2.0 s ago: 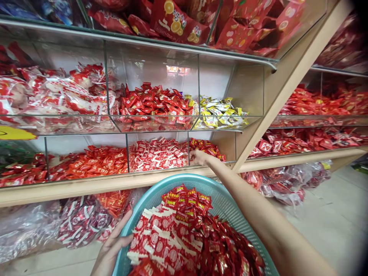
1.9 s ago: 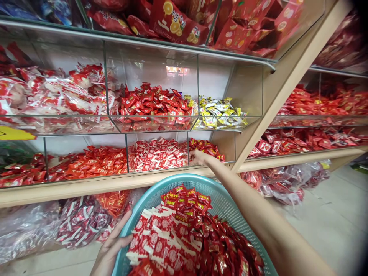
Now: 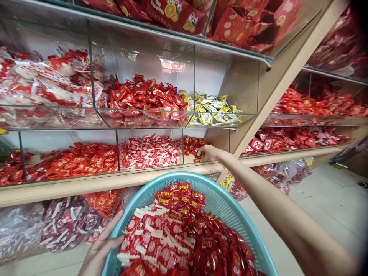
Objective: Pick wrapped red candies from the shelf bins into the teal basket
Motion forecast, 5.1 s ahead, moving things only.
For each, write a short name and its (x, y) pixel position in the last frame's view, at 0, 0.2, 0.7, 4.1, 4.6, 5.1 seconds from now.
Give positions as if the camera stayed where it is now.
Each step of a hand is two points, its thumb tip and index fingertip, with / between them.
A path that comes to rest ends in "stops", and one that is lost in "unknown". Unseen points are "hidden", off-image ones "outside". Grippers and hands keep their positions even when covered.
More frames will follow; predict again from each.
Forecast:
right hand: (203, 160)/(199, 157) (203, 162)/(198, 160) (194, 161)/(197, 159) (203, 146)/(201, 144) (198, 159)/(205, 157) (200, 152)/(203, 152)

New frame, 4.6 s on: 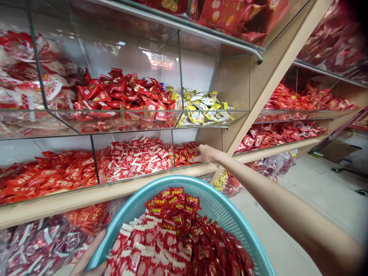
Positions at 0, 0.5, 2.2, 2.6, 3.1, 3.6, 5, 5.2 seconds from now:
teal plastic basket of candies: hidden (180, 249) hidden (182, 251) (184, 262) (182, 265) stops
red candy with yellow label: hidden hidden (190, 154) (192, 150) (191, 192) (184, 216) (175, 216) (174, 215)
right hand: (191, 161)/(198, 159) (192, 155)/(195, 154) (187, 161)/(191, 156) (192, 151)/(196, 151) (196, 193)/(189, 187) (184, 225)/(179, 212) (177, 223)/(177, 217) (174, 223)/(176, 218)

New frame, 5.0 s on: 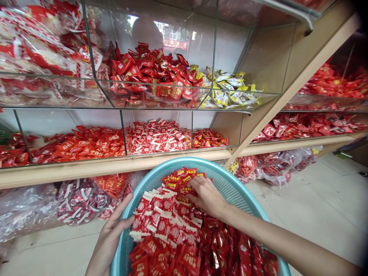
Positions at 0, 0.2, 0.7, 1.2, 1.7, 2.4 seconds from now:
teal plastic basket of candies: (195, 225) (196, 224) (194, 214) (195, 217) stops
red candy with yellow label: hidden hidden hidden (206, 138) (202, 163) (184, 177)
right hand: (190, 195)/(190, 190) (188, 195)/(190, 191) (210, 139)/(212, 140) (203, 142)/(208, 141) (206, 166)/(205, 163) (190, 183)/(186, 181)

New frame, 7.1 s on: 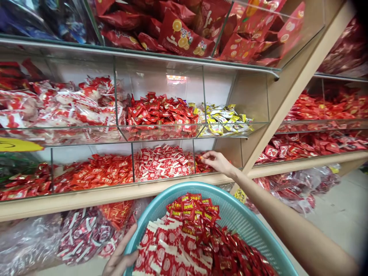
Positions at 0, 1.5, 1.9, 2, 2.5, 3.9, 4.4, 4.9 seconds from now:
red candy with yellow label: hidden (197, 164) (204, 159) (217, 165) (205, 194) hidden hidden hidden
right hand: (201, 160)/(202, 160) (194, 167)/(198, 168) (206, 158)/(209, 159) (214, 161)/(216, 160) (207, 201)/(205, 190) (203, 163)/(202, 164) (193, 173)/(193, 170) (196, 173)/(197, 170)

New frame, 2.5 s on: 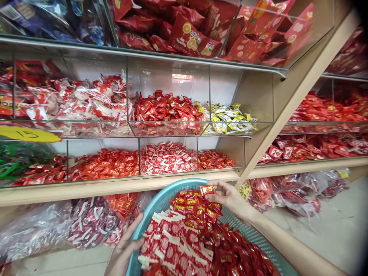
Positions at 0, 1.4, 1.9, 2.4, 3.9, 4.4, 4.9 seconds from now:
teal plastic basket of candies: (207, 245) hidden hidden (204, 239) (202, 251) (202, 246) (202, 242)
red candy with yellow label: hidden hidden (200, 162) (201, 161) (177, 203) hidden hidden
right hand: (209, 196)/(208, 186) (207, 160)/(205, 162) (196, 170)/(196, 167) (199, 170)/(200, 167) (172, 201)/(177, 201) (200, 157)/(202, 160) (200, 160)/(201, 158)

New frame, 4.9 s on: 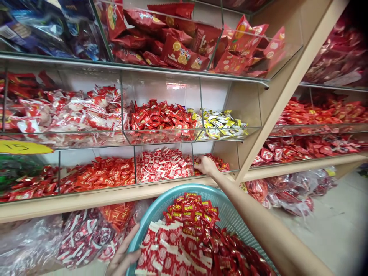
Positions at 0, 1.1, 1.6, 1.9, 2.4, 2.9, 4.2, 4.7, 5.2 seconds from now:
teal plastic basket of candies: (201, 250) (199, 250) (201, 252) (203, 254) (205, 256) (206, 261) hidden hidden (203, 251)
red candy with yellow label: (197, 161) (180, 202) hidden hidden hidden hidden hidden hidden hidden
red candy with yellow label: hidden hidden hidden (204, 168) (217, 172) (213, 218) hidden hidden hidden
right hand: (196, 165)/(198, 163) (177, 202)/(179, 202) (199, 171)/(206, 170) (201, 171)/(205, 170) (215, 174)/(214, 177) (213, 221)/(218, 222) (202, 167)/(200, 166) (203, 171)/(197, 166) (205, 159)/(201, 154)

